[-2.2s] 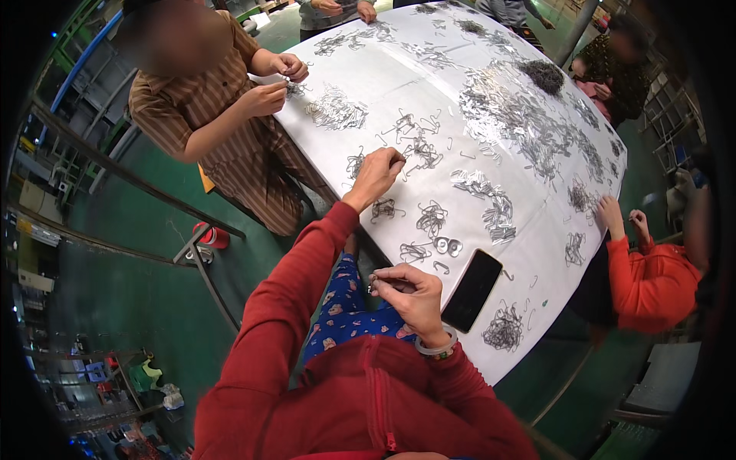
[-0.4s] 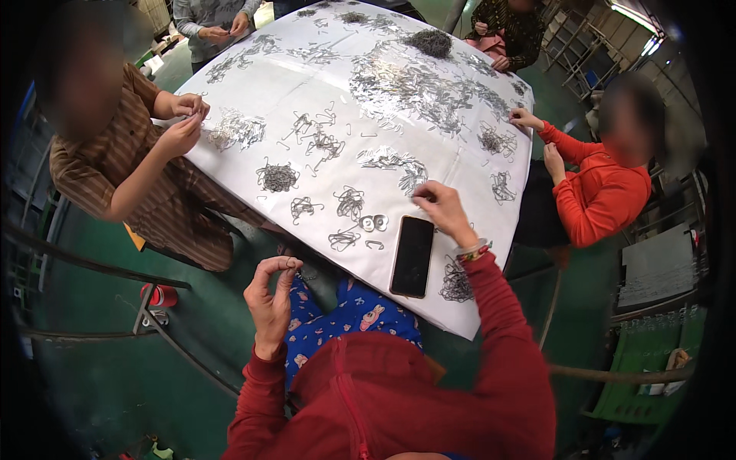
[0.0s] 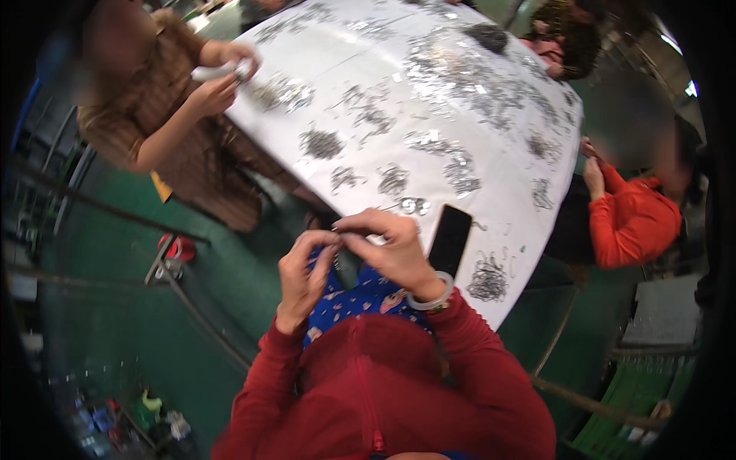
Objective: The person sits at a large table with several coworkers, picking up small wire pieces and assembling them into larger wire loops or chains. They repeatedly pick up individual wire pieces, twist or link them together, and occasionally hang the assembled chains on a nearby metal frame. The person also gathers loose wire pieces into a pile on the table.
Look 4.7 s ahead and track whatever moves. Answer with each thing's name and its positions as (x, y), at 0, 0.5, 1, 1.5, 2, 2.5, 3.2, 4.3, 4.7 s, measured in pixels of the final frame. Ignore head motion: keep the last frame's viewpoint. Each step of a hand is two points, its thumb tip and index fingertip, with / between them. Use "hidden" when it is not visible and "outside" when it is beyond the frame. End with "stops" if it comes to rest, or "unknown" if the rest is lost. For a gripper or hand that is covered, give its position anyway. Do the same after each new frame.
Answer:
chain of wire hooks and metal links: (338, 244) (351, 240) (348, 228) (348, 228) (327, 208) (159, 241) (117, 456) (78, 422) (83, 418)
left hand: (333, 246)/(336, 238) (336, 206)/(333, 194) (355, 139)/(356, 136) (330, 176)/(331, 169) (283, 192)/(281, 182) unknown
right hand: (348, 237)/(340, 224) (356, 230)/(354, 219) (349, 219)/(348, 207) (344, 204)/(343, 190) (319, 190)/(316, 165) (295, 194)/(288, 193) (325, 212)/(318, 207) (332, 207)/(330, 207) (327, 210)/(323, 205)

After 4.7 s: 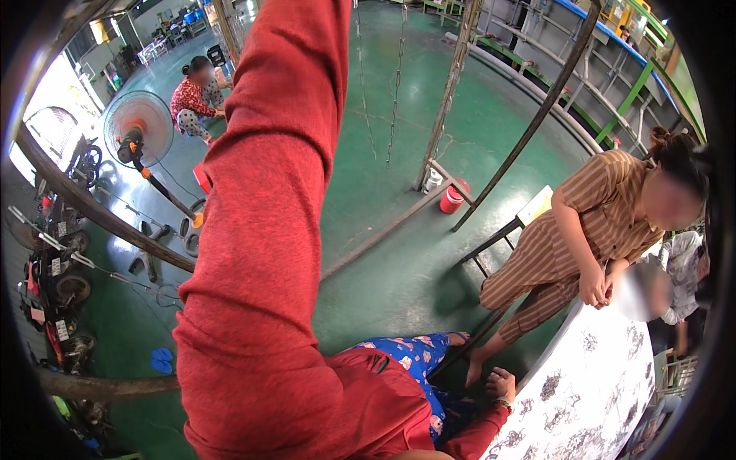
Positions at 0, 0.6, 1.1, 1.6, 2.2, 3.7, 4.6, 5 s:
chain of wire hooks and metal links: (361, 69) (352, 78) (352, 78) (351, 97) hidden hidden hidden hidden
second chain of wire hooks and metal links: hidden hidden hidden hidden hidden outside (496, 405) (493, 402)
left hand: outside (316, 124)/(312, 127) (371, 140)/(361, 132) (365, 154)/(362, 151) (350, 170)/(349, 169) (496, 366)/(499, 367) (484, 401)/(492, 398) (545, 397)/(543, 395)
right hand: (493, 375)/(494, 368) (493, 374)/(494, 368) (494, 379)/(496, 373) (495, 378)/(496, 372) (488, 373)/(490, 365) outside (501, 410)/(509, 408) (491, 405)/(497, 402)

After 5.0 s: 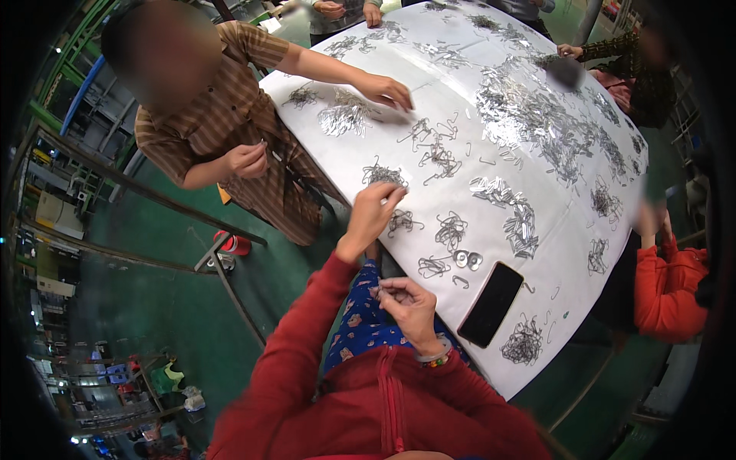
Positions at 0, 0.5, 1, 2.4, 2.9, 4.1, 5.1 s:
second chain of wire hooks and metal links: (376, 291) (376, 301) (378, 293) (344, 295) (353, 301) (379, 294) (384, 296)
left hand: (400, 194)/(399, 194) (425, 163)/(422, 163) (371, 293)/(369, 287) (335, 293)/(335, 289) (344, 300)/(342, 295) (372, 295)/(374, 290) (415, 199)/(409, 199)
right hand: (379, 293)/(379, 283) (379, 304)/(378, 294) (382, 298)/(382, 286) (482, 178)/(483, 181) (480, 253)/(477, 245) (421, 271)/(417, 256) (387, 299)/(386, 288)

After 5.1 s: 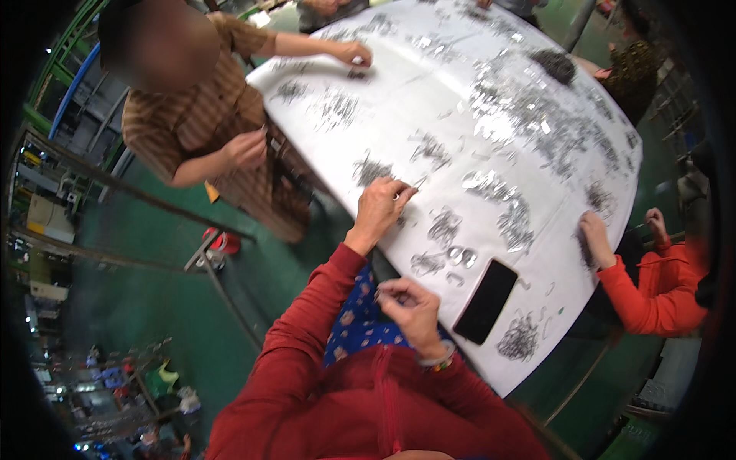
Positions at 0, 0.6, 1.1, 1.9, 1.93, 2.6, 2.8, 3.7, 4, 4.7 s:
second chain of wire hooks and metal links: (377, 296) (384, 284) (383, 282) (373, 288) (373, 288) (388, 304) (387, 299) (389, 288) (394, 274) (386, 299)
left hand: (407, 195)/(401, 195) (394, 213)/(395, 207) (378, 289)/(377, 283) (361, 282)/(363, 278) (361, 282)/(362, 279) (380, 300)/(383, 298) (375, 301)/(379, 297) (416, 177)/(412, 178) (392, 262)/(393, 258) (377, 290)/(383, 286)
right hand: (380, 299)/(379, 288) (387, 290)/(386, 279) (387, 290)/(387, 280) (518, 257)/(518, 254) (518, 258)/(519, 255) (394, 296)/(390, 281) (391, 301)/(391, 280) (390, 292)/(393, 280) (393, 288)/(395, 273) (527, 240)/(530, 231)

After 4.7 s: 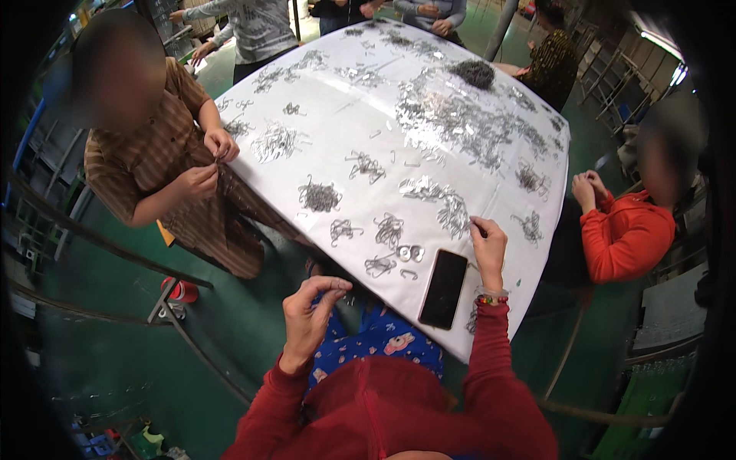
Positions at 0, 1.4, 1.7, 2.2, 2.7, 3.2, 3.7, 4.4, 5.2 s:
second chain of wire hooks and metal links: (348, 296) (353, 300) (346, 293) (352, 299) (350, 298) (346, 295) (343, 290) (335, 303) (358, 290)
left hand: (339, 290)/(344, 284) (348, 303)/(345, 299) (340, 297)/(331, 278) (344, 177)/(348, 174) (349, 230)/(348, 224) (343, 292)/(342, 287) (334, 284)/(337, 281) (329, 298)/(331, 294) (351, 297)/(349, 293)
right hand: (468, 227)/(469, 219) (358, 297)/(355, 287) (353, 294)/(351, 287) (354, 300)/(352, 294) (356, 295)/(353, 289) (353, 298)/(351, 289) (449, 227)/(450, 228) (458, 228)/(457, 225) (363, 285)/(356, 271)

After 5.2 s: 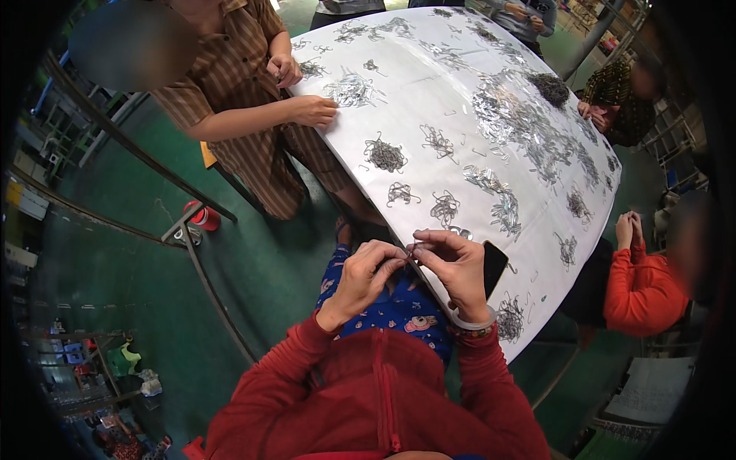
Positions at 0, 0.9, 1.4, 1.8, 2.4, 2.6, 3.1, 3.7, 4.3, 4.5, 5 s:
second chain of wire hooks and metal links: (409, 255) (399, 258) (391, 258) (398, 253) (403, 249) (397, 245) (390, 248) (387, 260) (401, 252) (394, 256) (397, 251)
left hand: (398, 261)/(398, 255) (421, 151)/(422, 146) (420, 158)/(419, 155) (398, 254)/(396, 246) (392, 239)/(395, 235) (389, 236)/(392, 232) (383, 238)/(387, 234) (382, 248)/(386, 245) (393, 258)/(392, 251) (385, 242)/(386, 228) (430, 154)/(426, 154)
right hand: (418, 250)/(415, 235) (404, 261)/(402, 249) (398, 264)/(394, 251) (402, 258)/(400, 246) (420, 245)/(422, 228) (476, 185)/(473, 178) (478, 191)/(475, 189) (471, 184)/(471, 179) (409, 247)/(411, 232) (407, 255)/(406, 242) (404, 254)/(403, 244)

